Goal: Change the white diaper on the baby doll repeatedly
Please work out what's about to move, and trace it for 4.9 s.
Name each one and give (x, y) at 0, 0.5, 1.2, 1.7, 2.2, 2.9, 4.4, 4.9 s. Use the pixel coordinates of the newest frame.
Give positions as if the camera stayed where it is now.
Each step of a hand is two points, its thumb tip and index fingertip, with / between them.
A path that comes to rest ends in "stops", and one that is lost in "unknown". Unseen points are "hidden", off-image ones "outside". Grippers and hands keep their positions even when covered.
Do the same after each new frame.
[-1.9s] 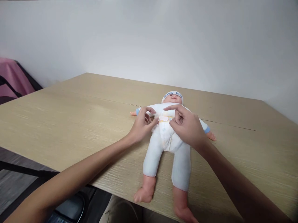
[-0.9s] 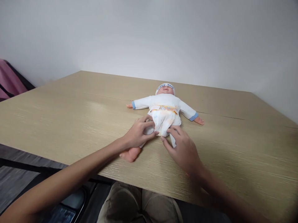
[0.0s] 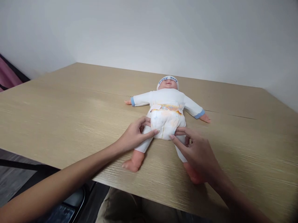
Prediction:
baby doll in white outfit: (166, 113) (166, 113) (166, 113) (173, 121) outside outside outside outside
white diaper with orange print: (166, 122) (165, 122) (168, 121) (176, 128) hidden outside hidden hidden
left hand: (159, 130)/(154, 125) (159, 125)/(157, 125) (145, 117)/(143, 108) (153, 106)/(143, 102) outside outside outside outside
right hand: (172, 134)/(173, 133) (172, 131)/(175, 135) (195, 126)/(198, 119) (192, 110)/(191, 105) outside outside unknown

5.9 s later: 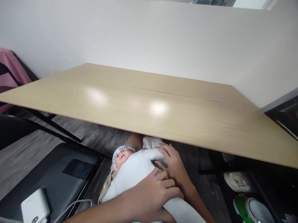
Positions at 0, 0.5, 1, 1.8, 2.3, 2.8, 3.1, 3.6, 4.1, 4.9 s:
baby doll in white outfit: (140, 185) (140, 191) (166, 184) (164, 123) (161, 103) (162, 91) (162, 89) stops
white diaper with orange print: (152, 143) (152, 143) (152, 143) (152, 143) (152, 143) (152, 143) (152, 143) (152, 143) (152, 143) (157, 165)
left hand: (182, 222)/(182, 198) (111, 196)/(109, 178) (132, 168)/(138, 146) (145, 111)/(139, 109) (147, 94)/(143, 93) (151, 85)/(145, 84) (146, 86)/(143, 82) (144, 87)/(139, 79) (147, 155)/(145, 155) (159, 151)/(160, 152)
right hand: (159, 158)/(157, 147) (147, 158)/(145, 155) (189, 154)/(183, 145) (185, 121)/(186, 121) (178, 101)/(179, 101) (175, 90)/(178, 91) (178, 93)/(181, 92) (181, 95)/(187, 87) (178, 139)/(177, 146) (161, 151)/(158, 150)

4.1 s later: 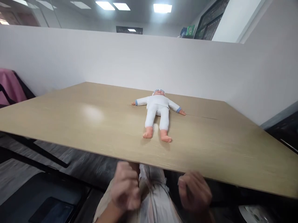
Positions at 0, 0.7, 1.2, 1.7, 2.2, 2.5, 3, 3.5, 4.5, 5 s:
baby doll in white outfit: (158, 107) (158, 107) (158, 107) (158, 107) (158, 107) (158, 107) (158, 107) (159, 102) (161, 97) (160, 98)
white diaper with orange print: (156, 198) (156, 209) (156, 204) (155, 201) (151, 184) (149, 164) (149, 161) (152, 155) hidden hidden
left hand: (141, 197)/(139, 195) (157, 185)/(158, 183) (145, 222)/(138, 186) (148, 185)/(146, 176) (133, 177)/(134, 182) (138, 124)/(145, 116) (157, 132)/(165, 133) (171, 115)/(174, 111) (170, 98)/(172, 96) (170, 100)/(172, 96)
right hand: (179, 171)/(178, 180) (160, 185)/(157, 180) (161, 220)/(163, 200) (174, 186)/(177, 173) (141, 156)/(146, 142) (141, 156)/(145, 142) (142, 157)/(145, 142) (146, 150)/(144, 137) unknown

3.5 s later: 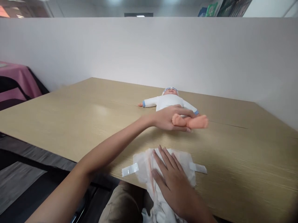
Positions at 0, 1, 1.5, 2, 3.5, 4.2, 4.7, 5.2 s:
baby doll in white outfit: (171, 107) (174, 101) (174, 101) (172, 103) (168, 112) (167, 124) stops
white diaper with orange print: (162, 183) hidden hidden (165, 134) (166, 134) (168, 125) (169, 113) (167, 127)
left hand: (191, 131)/(194, 123) (191, 108)/(193, 103) (191, 111)/(194, 105) (186, 119)/(187, 111) (145, 135)/(157, 138) (159, 118)/(158, 120) (165, 98)/(160, 101) (162, 108)/(156, 113)

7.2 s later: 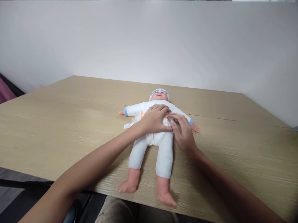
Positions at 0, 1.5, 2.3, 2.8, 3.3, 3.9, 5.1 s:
left hand: (173, 126)/(172, 115) (134, 124)/(128, 125) (144, 107)/(144, 114) (147, 112)/(144, 113) (141, 113)/(140, 112) (153, 143)/(144, 141) (148, 138)/(140, 130)
right hand: (172, 121)/(168, 116) (142, 118)/(141, 115) (146, 113)/(142, 106) (151, 116)/(145, 107) (156, 121)/(151, 115) (160, 143)/(163, 147) (163, 141)/(168, 139)

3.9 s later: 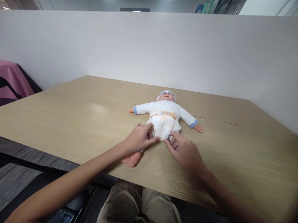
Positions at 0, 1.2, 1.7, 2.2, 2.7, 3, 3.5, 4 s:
baby doll in white outfit: (163, 121) (163, 121) (163, 121) (163, 121) (164, 122) (165, 124) outside outside
white diaper with orange print: (163, 126) (163, 127) (163, 126) (163, 126) (164, 128) (165, 130) outside outside
left hand: (161, 138)/(152, 136) (156, 133)/(149, 126) (158, 126)/(158, 129) (153, 130)/(152, 128) (149, 111)/(145, 105) (150, 111)/(144, 109) unknown
right hand: (167, 139)/(169, 143) (170, 136)/(174, 136) (168, 134)/(169, 138) (172, 138)/(172, 138) (180, 117)/(183, 110) (182, 117)/(180, 114) (202, 215)/(178, 187) outside/(156, 214)

